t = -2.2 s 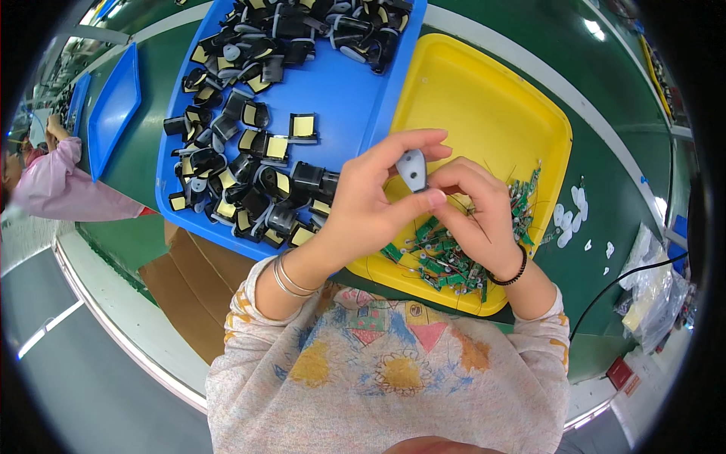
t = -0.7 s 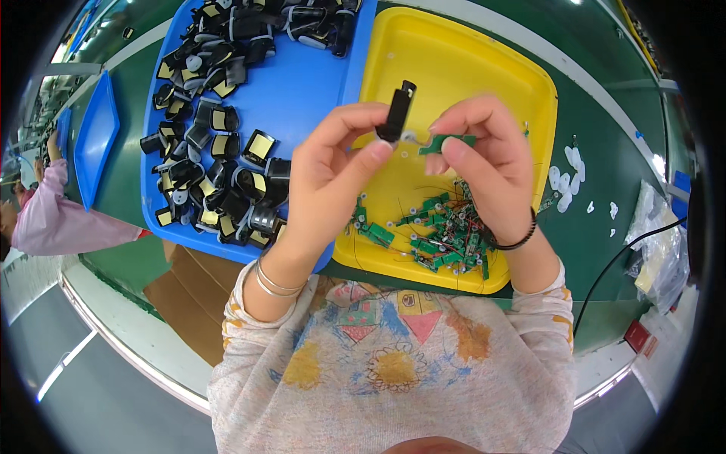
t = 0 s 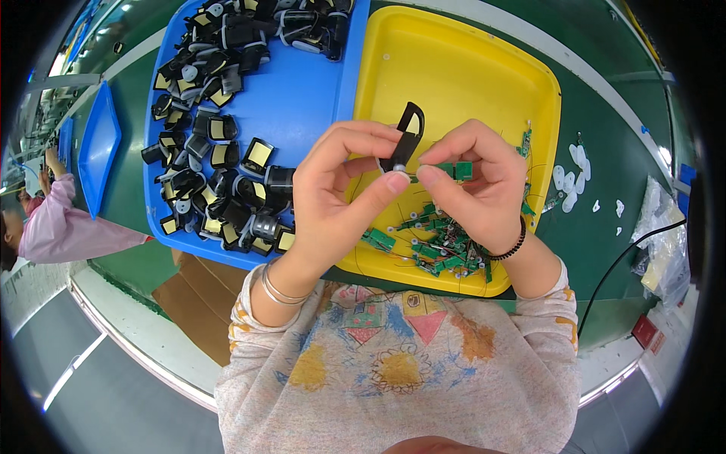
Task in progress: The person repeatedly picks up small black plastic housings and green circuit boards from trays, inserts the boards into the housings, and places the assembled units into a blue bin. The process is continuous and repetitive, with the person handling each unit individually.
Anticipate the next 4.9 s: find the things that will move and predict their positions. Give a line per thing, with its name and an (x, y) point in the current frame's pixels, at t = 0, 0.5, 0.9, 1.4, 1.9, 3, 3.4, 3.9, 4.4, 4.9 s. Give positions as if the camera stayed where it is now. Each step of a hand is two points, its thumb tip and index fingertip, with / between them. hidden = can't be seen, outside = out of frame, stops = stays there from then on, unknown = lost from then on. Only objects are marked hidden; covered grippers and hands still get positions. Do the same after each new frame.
black housing with grey cap: (404, 138) (407, 150) (408, 151) (388, 159) (370, 146) (399, 153) (393, 155) (374, 175) (360, 185) outside
green circuit board with wires: (451, 171) (438, 177) (436, 173) (417, 176) (409, 155) (411, 166) (395, 175) (389, 195) hidden hidden
left hand: (401, 179)/(392, 150) (392, 184)/(390, 164) (402, 190)/(393, 162) (401, 198)/(370, 180) (385, 168)/(367, 124) (398, 179)/(394, 122) (387, 182)/(395, 128) (419, 204)/(411, 119) (418, 213)/(407, 129) (262, 128)/(228, 122)
right hand: (422, 178)/(430, 161) (414, 184)/(420, 169) (417, 190)/(422, 159) (419, 189)/(413, 169) (418, 169)/(420, 151) (416, 179)/(417, 173) (403, 189)/(415, 179) (402, 206)/(408, 197) (397, 212)/(400, 197) outside

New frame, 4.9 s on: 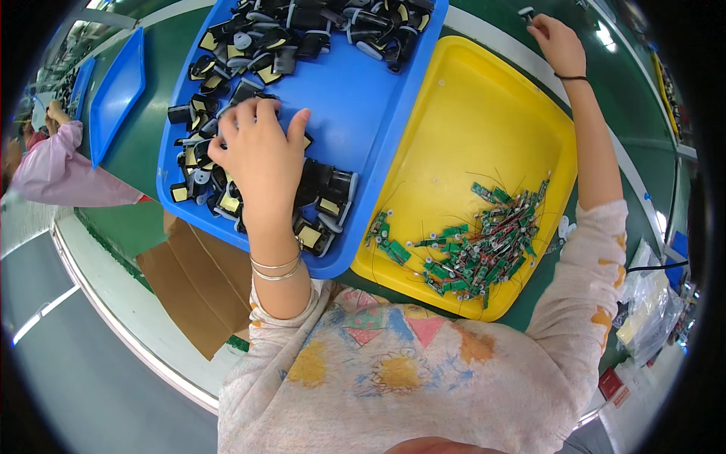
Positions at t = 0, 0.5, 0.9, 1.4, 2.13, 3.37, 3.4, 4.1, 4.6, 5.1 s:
black housing with grey cap: (528, 15) (520, 32) hidden hidden hidden hidden hidden hidden hidden hidden
black housing with grey cap: (282, 116) (291, 121) (384, 130) (478, 185) (474, 184) (435, 187) (434, 188) (429, 193) (432, 202) (421, 191)
green circuit board with wires: hidden hidden hidden (490, 203) (486, 217) (444, 203) (443, 204) (445, 201) (450, 207) (448, 195)
left hand: (302, 119)/(270, 104) (313, 124)/(298, 107) (372, 126)/(359, 104) (440, 207)/(443, 178) (443, 215)/(450, 184) (438, 227)/(429, 142) (435, 229)/(431, 141) (432, 219)/(431, 166) (435, 227)/(430, 173) (427, 206)/(436, 145)
right hand: (530, 29)/(536, 24) (442, 127)/(445, 113) (393, 249)/(395, 241) (475, 209)/(478, 195) (459, 208)/(472, 203) (437, 211)/(441, 199) (436, 212)/(440, 200) (460, 213)/(450, 184) (453, 214)/(450, 200) (445, 202)/(445, 194)

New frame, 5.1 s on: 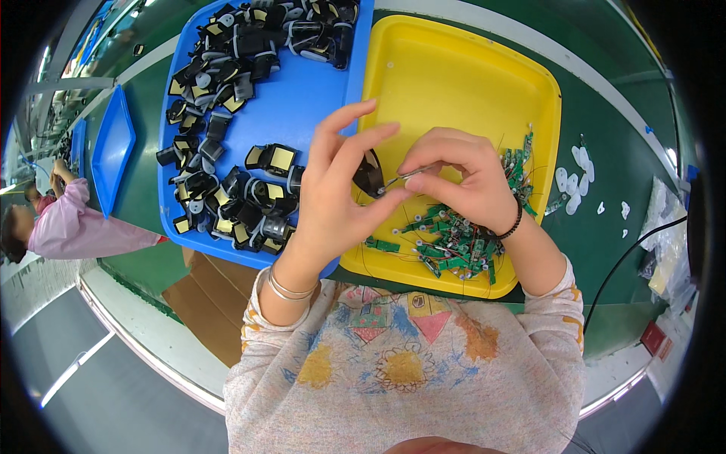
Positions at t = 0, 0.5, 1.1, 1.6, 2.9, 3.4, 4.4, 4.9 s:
black housing with grey cap: (369, 174) (373, 173) (390, 158) (391, 159) (385, 159) (386, 164) hidden hidden
green circuit board with wires: (413, 173) (399, 180) (416, 166) (409, 171) (394, 178) (403, 189) hidden hidden
left hand: (398, 189)/(385, 125) (388, 189)/(364, 119) (399, 183)/(383, 130) (402, 182)/(387, 133) (388, 180)/(394, 133) (397, 179)/(398, 139) (279, 157)/(265, 144) (283, 153)/(275, 141)
right hand: (411, 181)/(410, 172) (410, 191)/(407, 178) (421, 172)/(420, 159) (416, 177)/(418, 162) (401, 188)/(414, 182) (406, 190)/(407, 190) outside (486, 168)/(494, 155)

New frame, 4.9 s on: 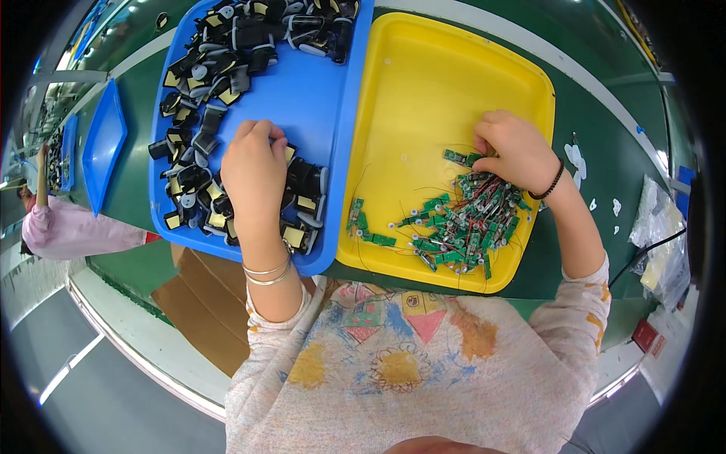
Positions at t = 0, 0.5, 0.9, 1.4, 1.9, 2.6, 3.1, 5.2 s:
black housing with grey cap: hidden (284, 119) (395, 163) (408, 137) (404, 152) (404, 141) (399, 139) (371, 164)
green circuit board with wires: (481, 159) (461, 120) (443, 142) (452, 141) (447, 150) (419, 162) (417, 168) (402, 172)
left hand: (278, 147)/(271, 134) (282, 123)/(273, 98) (372, 163)/(363, 117) (394, 166)/(378, 134) (394, 162)/(394, 157) (390, 174)/(391, 148) (389, 173)/(387, 150) (391, 184)/(371, 147)
right hand: (481, 164)/(489, 151) (447, 136)/(437, 118) (442, 159)/(425, 141) (437, 165)/(434, 136) (430, 177)/(429, 152) (436, 180)/(438, 175) (431, 180)/(433, 179) (417, 176)/(405, 166)

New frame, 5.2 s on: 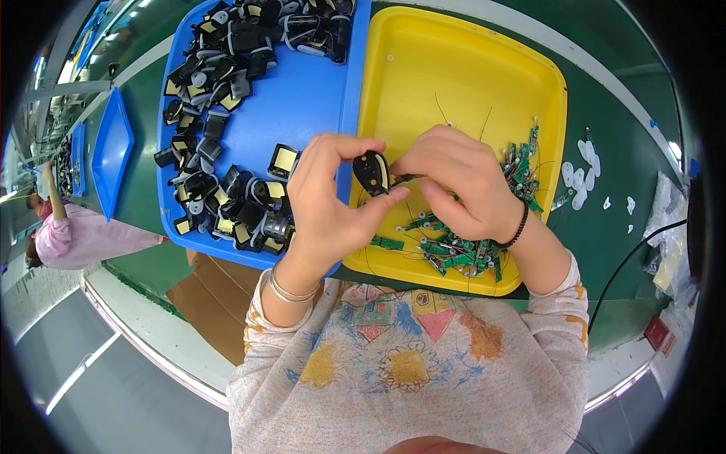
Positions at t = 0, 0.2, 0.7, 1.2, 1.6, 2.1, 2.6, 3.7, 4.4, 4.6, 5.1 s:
black housing with grey cap: (371, 173) (372, 177) (384, 147) (390, 155) (390, 152) (391, 152) (385, 147) outside hidden hidden hidden
green circuit board with wires: (405, 178) (410, 181) (411, 161) (411, 165) (414, 158) (412, 164) (398, 171) hidden hidden hidden hidden
black housing with grey cap: hidden hidden hidden hidden hidden hidden hidden hidden (294, 107) (340, 116) (394, 141)
green circuit board with wires: hidden hidden hidden hidden hidden hidden hidden (442, 148) (448, 153) (439, 155) (444, 169)
left hand: (396, 188)/(373, 151) (392, 189)/(371, 149) (385, 171)/(367, 142) (383, 168)/(386, 125) (395, 172)/(380, 123) (387, 174)/(375, 130) (390, 176)/(376, 131) (280, 150)/(272, 165) (297, 127)/(288, 115) (338, 139)/(330, 123) (383, 167)/(382, 147)
right hand: (422, 180)/(408, 170) (427, 185)/(410, 175) (417, 169)/(416, 158) (420, 171)/(420, 157) (425, 165)/(425, 154) (417, 169)/(414, 159) (409, 182)/(416, 170) outside (465, 147)/(453, 134) (450, 146)/(436, 135) (450, 175)/(440, 155)

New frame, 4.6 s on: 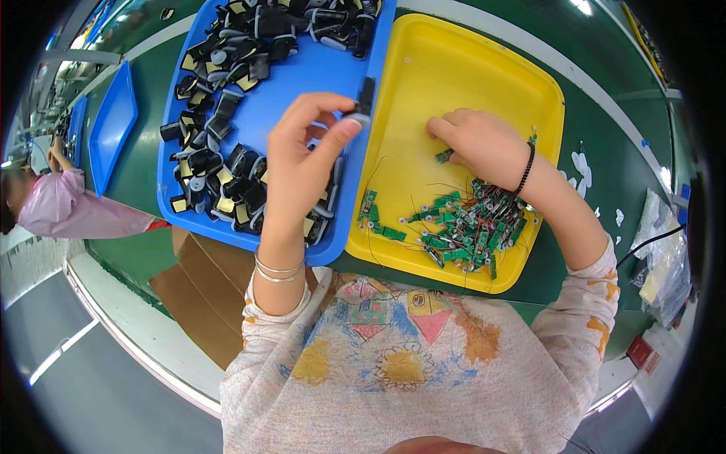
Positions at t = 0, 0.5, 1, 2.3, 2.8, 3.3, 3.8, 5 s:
black housing with grey cap: (362, 103) (409, 132) (426, 131) (408, 127) (411, 140) (412, 146) (405, 152) (388, 148)
green circuit board with wires: (445, 154) (454, 161) (452, 164) (447, 160) (440, 164) (442, 163) (431, 176) (420, 167)
left hand: (357, 125)/(351, 109) (396, 156)/(397, 138) (421, 166)/(418, 138) (404, 162)/(397, 137) (400, 173)/(399, 149) (411, 181)/(395, 155) (409, 184)/(396, 169) (397, 165)/(386, 124)
right hand: (455, 148)/(444, 136) (459, 168)/(452, 148) (453, 175)/(458, 147) (437, 165)/(442, 148) (431, 174)/(431, 153) (435, 174)/(435, 156) (425, 183)/(428, 170) (428, 187)/(427, 164)

